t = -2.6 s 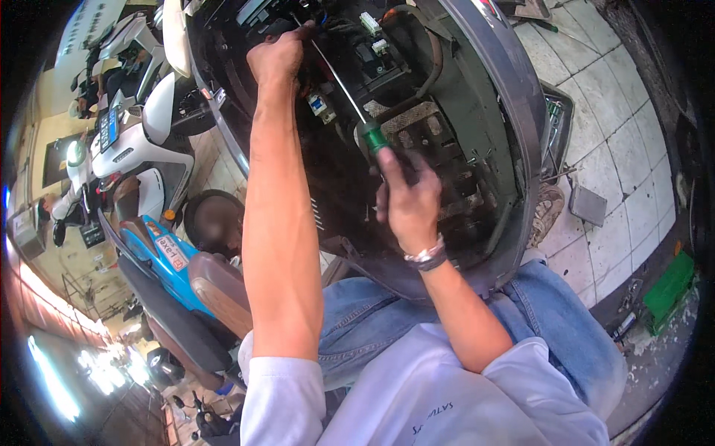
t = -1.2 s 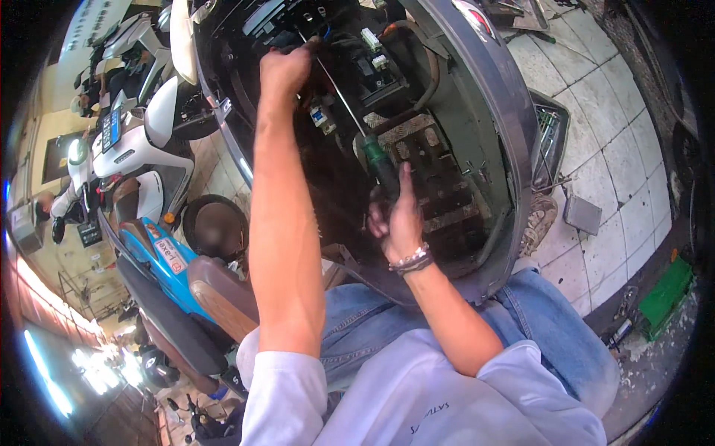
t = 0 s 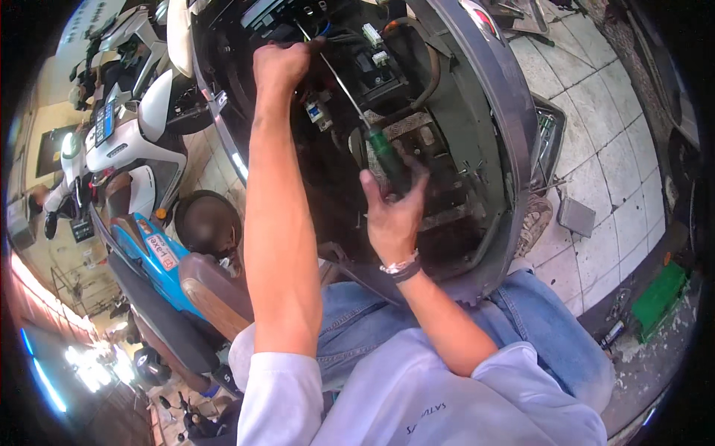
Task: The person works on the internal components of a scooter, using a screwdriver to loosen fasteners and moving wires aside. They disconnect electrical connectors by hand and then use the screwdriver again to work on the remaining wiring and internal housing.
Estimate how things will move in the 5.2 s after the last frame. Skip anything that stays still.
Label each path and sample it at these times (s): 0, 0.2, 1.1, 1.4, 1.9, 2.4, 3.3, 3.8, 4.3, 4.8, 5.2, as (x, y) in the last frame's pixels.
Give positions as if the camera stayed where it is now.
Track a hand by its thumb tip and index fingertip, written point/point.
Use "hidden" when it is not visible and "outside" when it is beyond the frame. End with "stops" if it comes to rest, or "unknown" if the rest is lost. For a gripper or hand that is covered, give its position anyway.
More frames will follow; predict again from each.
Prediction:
long screwdriver with green and black handle: (363, 118) (343, 127) (347, 124) (353, 119) (365, 110) (344, 124) (348, 119) (350, 120) (339, 121) (361, 114) (348, 122)
left hand: (317, 35)/(302, 50) (308, 36)/(298, 50) (311, 41)/(292, 55) (315, 37)/(295, 53) (308, 49)/(291, 53) (305, 36)/(292, 42) (292, 41)/(264, 71) (287, 36)/(270, 54) (289, 37)/(269, 58) (293, 33)/(269, 53) (301, 30)/(274, 51)
right hand: (374, 168)/(410, 146) (387, 160)/(358, 193) (395, 153)/(361, 184) (363, 166)/(366, 178) (398, 152)/(399, 156) (385, 160)/(372, 178) (371, 154)/(371, 164) (372, 153)/(375, 167) (378, 149)/(353, 170) (390, 137)/(379, 153) (379, 149)/(362, 164)

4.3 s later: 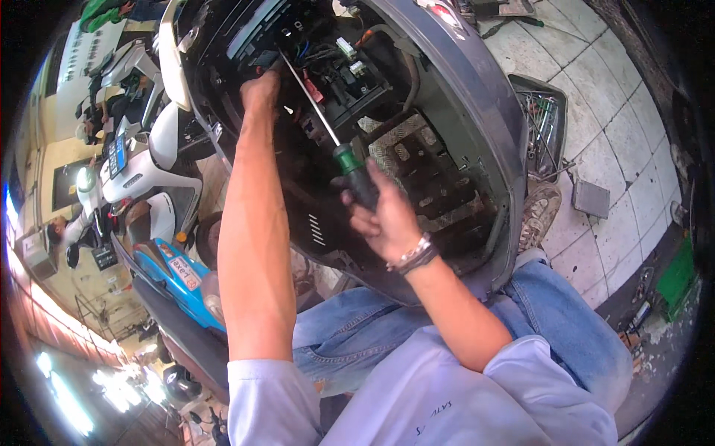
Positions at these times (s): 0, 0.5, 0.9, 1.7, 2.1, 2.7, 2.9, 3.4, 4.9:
long screwdriver with green and black handle: (332, 135) (352, 125) (340, 134) (349, 127) (358, 122) (343, 128) (359, 120) (349, 125) (345, 127)
left hand: (280, 58)/(265, 80) (282, 54)/(264, 76) (289, 51)/(267, 74) (309, 73)/(315, 73) (315, 69)/(312, 73) (296, 70)/(299, 70) (287, 69)/(287, 71) (296, 59)/(282, 64) (291, 56)/(286, 61)
right hand: (372, 158)/(351, 180) (382, 144)/(375, 161) (373, 157)/(360, 173) (391, 149)/(379, 162) (395, 162)/(393, 177) (394, 158)/(381, 180) (395, 149)/(390, 164) (380, 158)/(383, 169) (367, 156)/(376, 164)

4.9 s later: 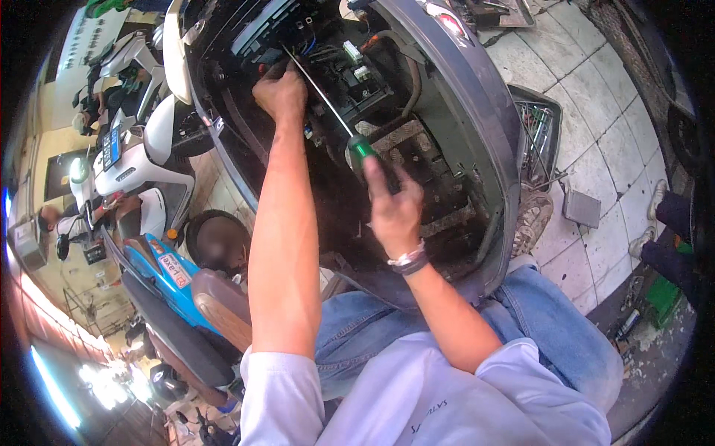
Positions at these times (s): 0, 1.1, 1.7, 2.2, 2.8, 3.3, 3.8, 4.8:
long screwdriver with green and black handle: (346, 128) (341, 133) (340, 125) (349, 125) stops
left hand: (295, 55)/(289, 60) (293, 59)/(289, 63) (309, 53)/(318, 65) (297, 56)/(316, 58) (300, 53)/(317, 55) (305, 52)/(324, 57) (312, 58)/(326, 58) (303, 56)/(318, 56)
right hand: (367, 158)/(374, 166) (377, 147)/(354, 162) (347, 151)/(351, 126) (380, 129)/(371, 153) (359, 145)/(365, 123) (367, 143)/(366, 135) (363, 142)/(373, 128) (357, 147)/(367, 128)

